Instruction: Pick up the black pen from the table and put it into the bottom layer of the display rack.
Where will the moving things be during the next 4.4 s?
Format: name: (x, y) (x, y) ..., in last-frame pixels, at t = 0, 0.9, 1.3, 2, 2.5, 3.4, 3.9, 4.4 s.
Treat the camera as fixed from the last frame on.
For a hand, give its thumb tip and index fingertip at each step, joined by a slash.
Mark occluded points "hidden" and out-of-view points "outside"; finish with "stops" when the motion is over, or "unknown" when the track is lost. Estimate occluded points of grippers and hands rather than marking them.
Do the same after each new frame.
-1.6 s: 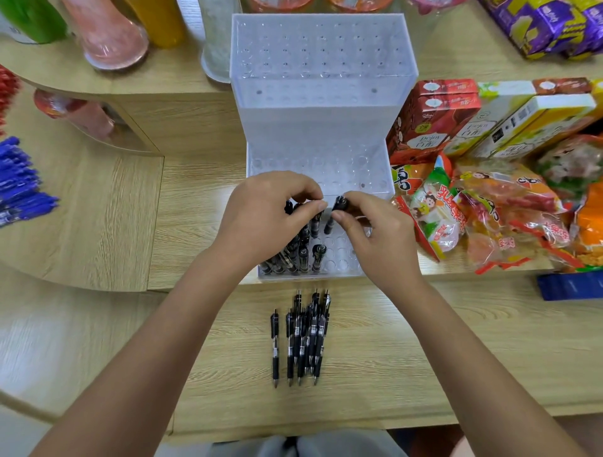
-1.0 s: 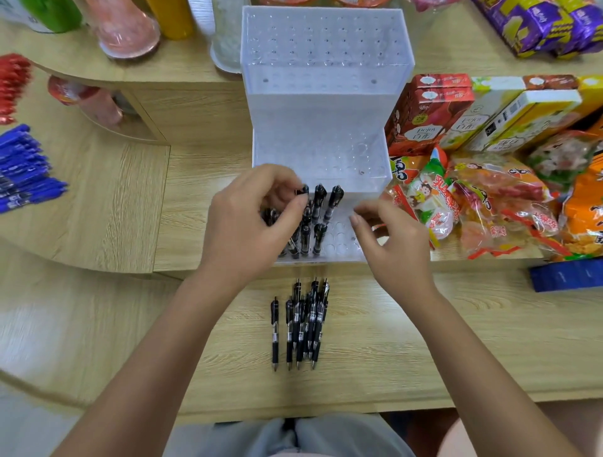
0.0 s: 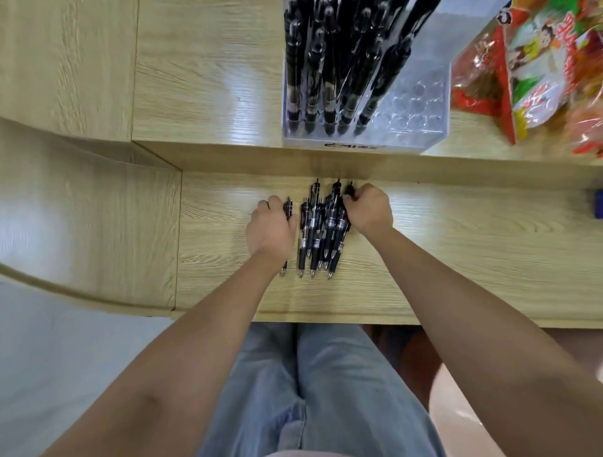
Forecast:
black click pen: (286, 236) (416, 122) outside outside outside (393, 24) hidden hidden
black click pen: (343, 221) (536, 90) outside outside outside (421, 25) (422, 42) (422, 42)
left hand: (292, 211)/(276, 204) (442, 70)/(438, 40) outside outside outside (417, 2)/outside (316, 148)/(317, 143) (313, 214)/(302, 194)
right hand: (346, 194)/(354, 200) (536, 80)/outside outside outside outside (429, 27)/(429, 10) (432, 155)/(429, 150) (347, 215)/(360, 209)

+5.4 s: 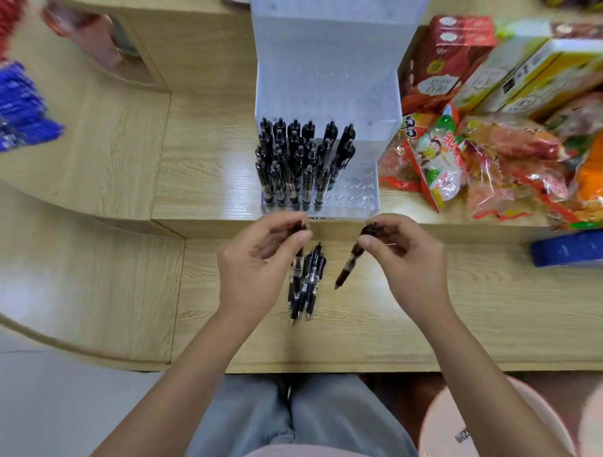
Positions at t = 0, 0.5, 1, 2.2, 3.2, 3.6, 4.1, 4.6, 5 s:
black click pen: (299, 259) (341, 121) (329, 161) (328, 174) hidden hidden hidden hidden hidden
black click pen: (353, 257) (385, 144) (353, 146) (342, 165) hidden hidden hidden hidden hidden
black click pen: hidden (297, 266) (297, 266) (297, 266) (297, 266) (292, 270) (291, 266) (320, 219) (342, 169)
black click pen: hidden (316, 285) (316, 285) (316, 285) (316, 285) (312, 287) (316, 290) (370, 234) (378, 175)
left hand: (307, 235)/(305, 218) (345, 95)/(333, 61) (341, 138)/(333, 123) (342, 149)/(339, 146) (296, 271)/(300, 263) (296, 268)/(285, 260) (296, 262)/(289, 261) (325, 223)/(314, 210) (342, 174)/(331, 158)
right hand: (358, 239)/(367, 225) (393, 116)/(406, 100) (359, 133)/(368, 122) (350, 156)/(352, 146) (334, 259)/(332, 257) (312, 263)/(327, 263) (319, 264)/(326, 262) (383, 218)/(391, 205) (391, 162)/(400, 149)

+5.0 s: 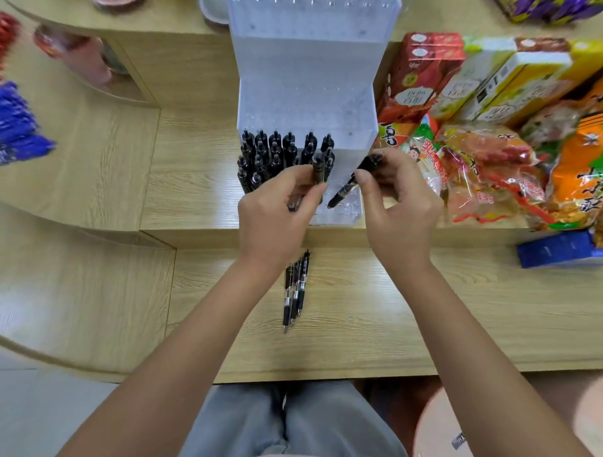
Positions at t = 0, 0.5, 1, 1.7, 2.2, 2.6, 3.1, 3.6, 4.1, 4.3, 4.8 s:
black click pen: (318, 177) (324, 189) (317, 199) (315, 200) (322, 188) (322, 188) (322, 188) hidden hidden hidden hidden
black click pen: (352, 182) (338, 191) (333, 196) stops
black click pen: hidden hidden hidden hidden (287, 295) (290, 290) (294, 285) (338, 223) (346, 111) (343, 125) (336, 140)
black click pen: (303, 281) (303, 281) (303, 281) (303, 281) (303, 281) (302, 280) (305, 281) (374, 210) (377, 126) (369, 133) (356, 139)
left hand: (321, 182)/(310, 167) (327, 195)/(320, 185) (318, 199)/(302, 205) (317, 207)/(310, 212) (289, 283)/(278, 273) (292, 278)/(285, 262) (294, 268)/(291, 258) (342, 206)/(338, 180) (346, 91)/(346, 64) (345, 114)/(346, 95) (347, 125)/(347, 115)
right hand: (366, 169)/(374, 157) (344, 183)/(348, 172) (338, 186)/(337, 177) (326, 177)/(330, 167) (330, 258)/(330, 252) (299, 264)/(313, 261) (310, 264)/(312, 263) (383, 204)/(392, 189) (389, 115)/(394, 105) (379, 124)/(384, 115) (364, 134)/(367, 125)

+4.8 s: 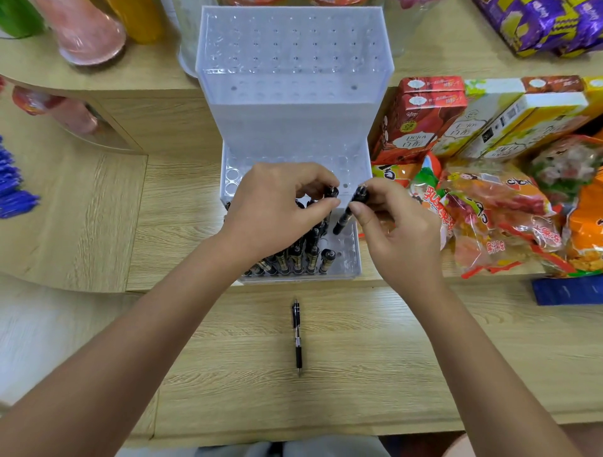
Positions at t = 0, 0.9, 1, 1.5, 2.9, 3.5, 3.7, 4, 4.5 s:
black click pen: (297, 336) (297, 336) (297, 336) (295, 339) (344, 220) (332, 230) (332, 230) hidden hidden
left hand: (338, 196)/(338, 183) (324, 193)/(330, 185) (294, 216)/(304, 209) (266, 344)/(271, 336) (307, 327)/(318, 315) (307, 318)/(319, 305) (293, 333)/(305, 317) (249, 377)/(257, 361) outside
right hand: (358, 201)/(362, 190) (369, 228)/(367, 220) (378, 251)/(372, 248) (296, 315)/(304, 314) (353, 215)/(358, 202) (339, 234)/(342, 219) (353, 260)/(349, 252) (311, 373)/(304, 374) outside

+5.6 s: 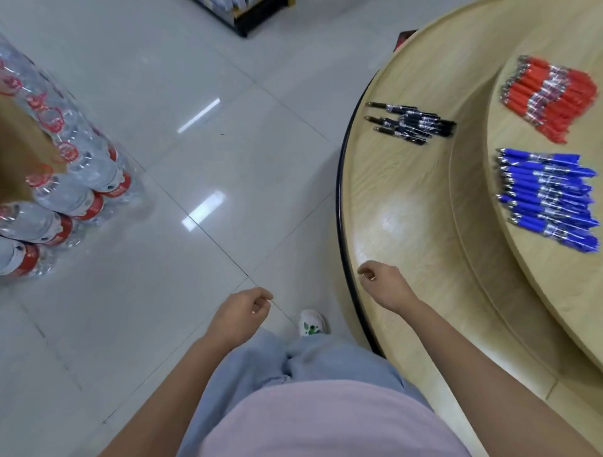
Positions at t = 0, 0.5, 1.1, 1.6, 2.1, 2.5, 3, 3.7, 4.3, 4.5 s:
bunch of black pens: (415, 115) (415, 115) (415, 115) (417, 112) (413, 112) (418, 112) (430, 115) (432, 111) (433, 104) (431, 98)
bunch of black pens: (403, 130) (403, 130) (403, 130) (402, 129) (406, 139) (409, 135) (417, 137) (418, 137) (420, 141) (426, 139)
left hand: (266, 300)/(272, 296) (228, 156)/(235, 158) (349, 76)/(353, 85) (391, 110)/(402, 107) (392, 106)/(403, 105) (404, 113)/(418, 110) (427, 117)/(439, 111) (423, 118)/(435, 105) (427, 106)/(429, 104) (429, 104)/(424, 103)
right hand: (362, 276)/(359, 274) (329, 178)/(328, 179) (364, 155)/(360, 156) (393, 124)/(397, 140) (400, 136)/(402, 147) (399, 126)/(406, 144) (421, 128)/(424, 148) (418, 126)/(426, 151) (414, 141)/(425, 152) (421, 136)/(423, 141)

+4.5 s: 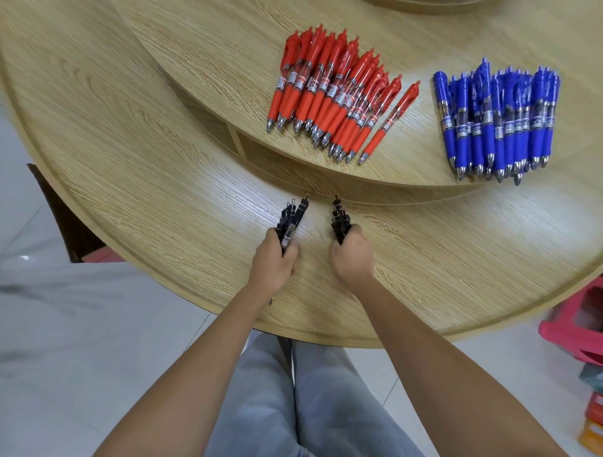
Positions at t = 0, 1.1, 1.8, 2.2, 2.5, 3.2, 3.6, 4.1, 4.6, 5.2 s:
bunch of black pens: (287, 236) outside outside outside outside outside outside outside outside outside
bunch of black pens: (342, 234) outside outside outside outside outside outside outside outside outside
left hand: (296, 238)/(289, 243) outside outside outside outside outside outside outside outside outside
right hand: (338, 241)/(342, 237) outside outside outside outside outside outside outside outside outside

